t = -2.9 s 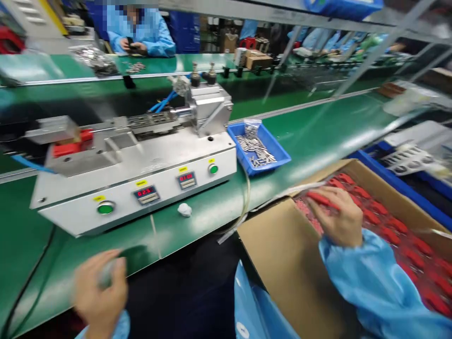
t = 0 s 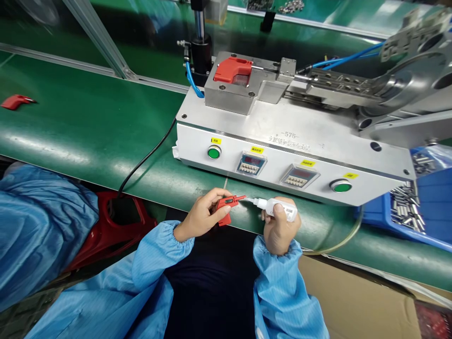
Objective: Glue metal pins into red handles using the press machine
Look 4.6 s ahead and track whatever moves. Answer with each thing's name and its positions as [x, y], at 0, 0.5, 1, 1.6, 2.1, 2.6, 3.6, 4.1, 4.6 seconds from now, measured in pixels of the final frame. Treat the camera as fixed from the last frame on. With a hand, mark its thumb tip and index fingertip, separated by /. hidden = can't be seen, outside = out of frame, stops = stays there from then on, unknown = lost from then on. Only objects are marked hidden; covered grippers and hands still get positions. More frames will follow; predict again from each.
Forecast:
red plastic handle: [227, 205] [227, 205] [227, 205] [227, 205] [227, 205] [228, 204] [210, 193] [208, 189] [213, 188]
small white glue bottle: [278, 209] [278, 209] [277, 210] [276, 210] [274, 210] [283, 209] [265, 209] stops
left hand: [230, 206]/[231, 198] [231, 207]/[231, 198] [230, 206]/[231, 198] [230, 206]/[231, 198] [230, 206]/[231, 198] [231, 205]/[231, 198] [222, 198]/[215, 186] [218, 194]/[213, 184] [218, 190]/[218, 184]
right hand: [276, 201]/[272, 205] [274, 202]/[272, 205] [273, 202]/[270, 206] [272, 203]/[270, 206] [270, 203]/[268, 206] [282, 205]/[276, 202] [275, 228]/[284, 207] outside outside

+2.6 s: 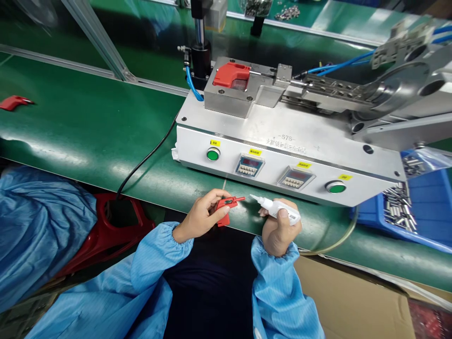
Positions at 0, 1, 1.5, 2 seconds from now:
red plastic handle: [226, 205] [209, 194] [207, 191] [211, 190]
small white glue bottle: [280, 210] [263, 210] stops
left hand: [229, 206]/[230, 199] [220, 200]/[214, 188] [217, 196]/[211, 186] [217, 191]/[216, 186]
right hand: [279, 206]/[274, 203] [272, 229]/[281, 208] [451, 199]/outside outside

